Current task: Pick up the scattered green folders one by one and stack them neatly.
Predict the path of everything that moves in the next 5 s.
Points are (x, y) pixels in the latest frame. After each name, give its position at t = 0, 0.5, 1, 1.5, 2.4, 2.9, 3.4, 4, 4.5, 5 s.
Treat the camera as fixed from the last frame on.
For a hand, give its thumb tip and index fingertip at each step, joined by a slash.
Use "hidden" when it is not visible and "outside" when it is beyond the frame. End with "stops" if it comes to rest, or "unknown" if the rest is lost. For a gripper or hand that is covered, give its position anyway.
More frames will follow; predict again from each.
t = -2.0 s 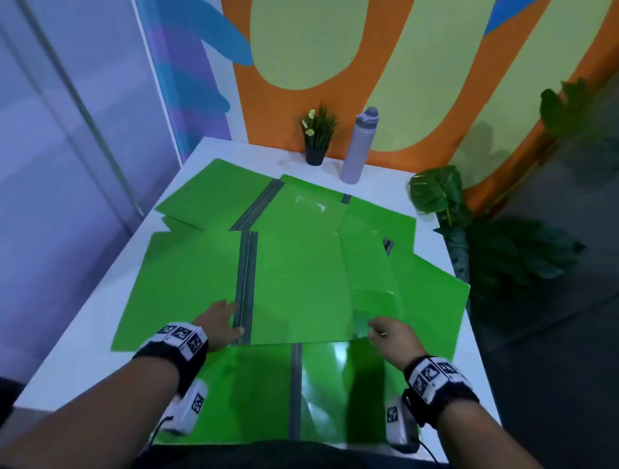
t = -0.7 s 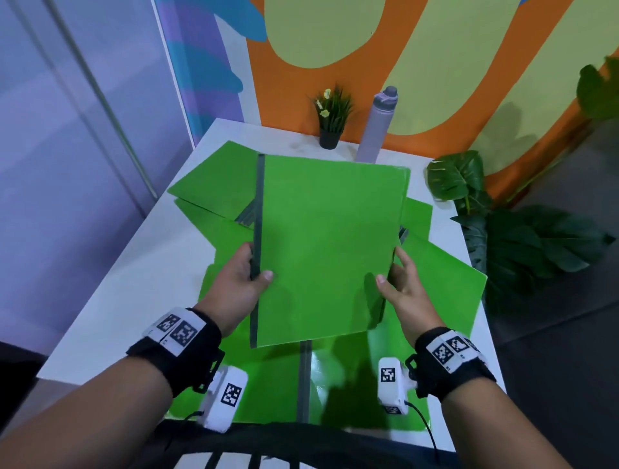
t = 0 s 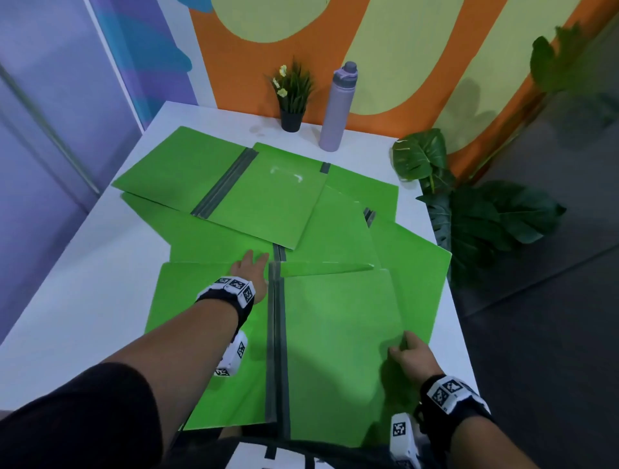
green folder with grey spine: (340, 356) (330, 355) (328, 282) (311, 267) (311, 243) (281, 261) (163, 241) (215, 279) (286, 286) (291, 308)
green folder with grey spine: (271, 340) (263, 344) (229, 265) (170, 259) (195, 223) hidden hidden hidden hidden hidden
green folder with grey spine: (225, 183) (225, 183) (225, 183) (225, 183) (225, 183) (225, 183) (225, 183) (225, 183) (225, 183) (214, 191)
green folder with grey spine: (280, 253) (280, 253) (280, 253) (280, 253) (280, 253) (280, 253) (278, 270) (277, 338) (214, 323) (214, 323)
left hand: (264, 283)/(266, 253) (261, 266)/(253, 265) (231, 189)/(226, 182) (174, 242)/(162, 234) (243, 246)/(220, 187) (231, 284)/(219, 263) (114, 253)/(102, 251) (166, 280)/(155, 280) (207, 248)/(205, 241) (197, 236)/(181, 231)
right hand: (391, 351)/(391, 344) (387, 335)/(386, 334) (381, 265)/(389, 256) (367, 267)/(373, 274) (369, 263)/(376, 264) (326, 279)/(336, 267) (313, 264)/(328, 242) (312, 315)/(319, 288) (327, 289)/(344, 269) (336, 316)/(348, 300)

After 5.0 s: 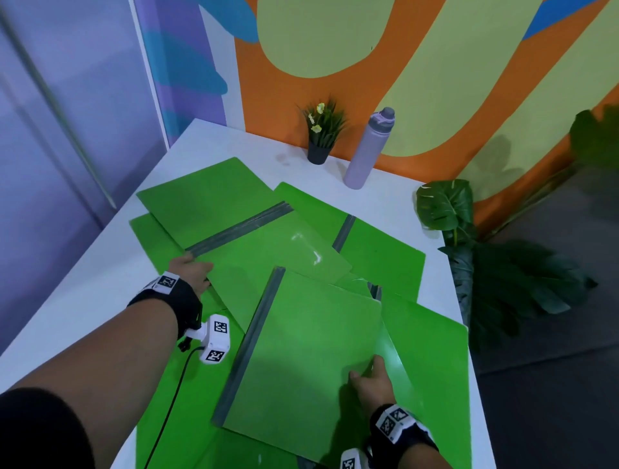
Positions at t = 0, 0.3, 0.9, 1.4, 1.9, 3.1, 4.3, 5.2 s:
green folder with grey spine: (302, 360) (305, 344) (322, 272) (300, 320) (231, 345) (224, 298) hidden hidden
green folder with grey spine: (240, 230) (239, 216) (231, 243) (194, 403) hidden hidden hidden hidden
green folder with grey spine: (242, 450) (242, 450) (242, 450) (242, 450) (330, 401) (316, 336) (339, 369) (371, 371)
green folder with grey spine: (158, 242) (158, 242) (158, 242) (158, 242) (158, 242) (158, 242) (247, 254) (286, 340)
left hand: (213, 270)/(196, 261) (191, 257)/(176, 219) (167, 239)/(148, 220) (245, 329)/(240, 327) (191, 354)/(177, 348) (226, 306)/(218, 279) (198, 283)/(187, 256) (204, 361)/(214, 333)
right hand: (351, 377)/(364, 359) (355, 363)/(369, 337) (413, 346)/(393, 338) (363, 326)/(385, 297) (391, 379)/(406, 363) (362, 326)/(361, 328) (377, 379)/(385, 373) (365, 363)/(374, 353)

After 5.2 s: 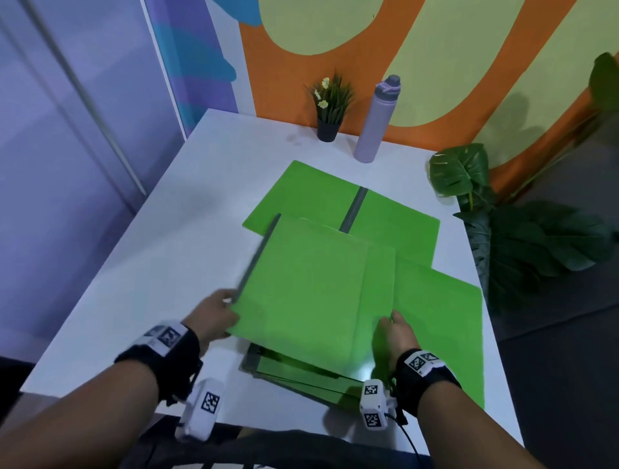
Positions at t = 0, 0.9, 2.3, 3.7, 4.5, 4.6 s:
green folder with grey spine: (305, 293) (295, 290) (225, 236) hidden hidden hidden
green folder with grey spine: (435, 314) (395, 318) (313, 241) (254, 274) (304, 288) (322, 284)
green folder with grey spine: (352, 215) (352, 215) (352, 215) (351, 254) (400, 273) (400, 273)
left hand: (234, 318)/(241, 296) (256, 289)/(242, 282) (223, 245)/(216, 237) (218, 285)/(202, 264) (248, 277)/(243, 256) (256, 271)/(251, 258)
right hand: (381, 319)/(390, 311) (415, 332)/(426, 324) (366, 261)/(371, 252) (372, 306)/(373, 295) (350, 292)/(367, 282) (369, 293)/(385, 282)

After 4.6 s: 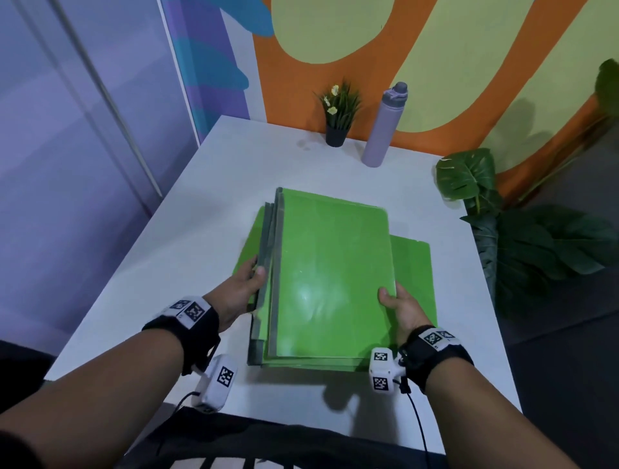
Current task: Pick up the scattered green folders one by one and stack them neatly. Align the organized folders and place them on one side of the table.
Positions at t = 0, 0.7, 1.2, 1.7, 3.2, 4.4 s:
green folder with grey spine: (332, 278) (362, 293) (345, 308) (355, 303) hidden hidden
green folder with grey spine: (411, 271) (239, 289) (243, 300) (260, 229) (313, 266) (314, 258)
left hand: (268, 267)/(263, 256) (219, 311)/(207, 298) (241, 311)/(228, 319) (216, 222)/(214, 223) (260, 281)/(253, 238) (259, 265)/(257, 246)
right hand: (376, 292)/(392, 282) (403, 305)/(411, 302) (388, 326)/(391, 325) (396, 319)/(398, 317) (363, 283)/(374, 244) (369, 270)/(370, 255)

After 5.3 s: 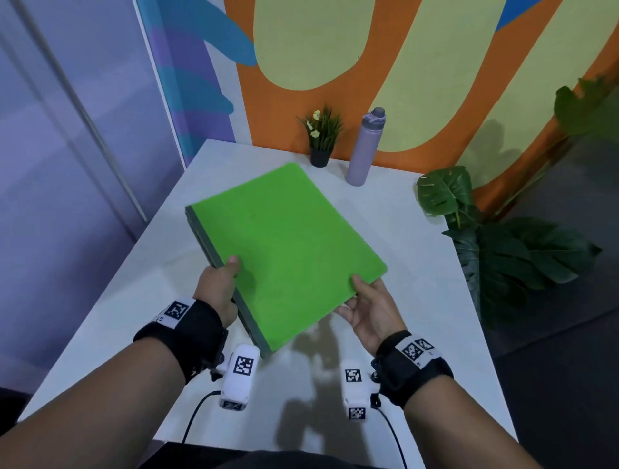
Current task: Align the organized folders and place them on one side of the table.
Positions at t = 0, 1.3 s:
green folder with grey spine: (285, 251) (371, 229)
left hand: (236, 249)/(238, 264) (236, 334)/(222, 297)
right hand: (351, 279)/(347, 267) (370, 263)/(372, 269)

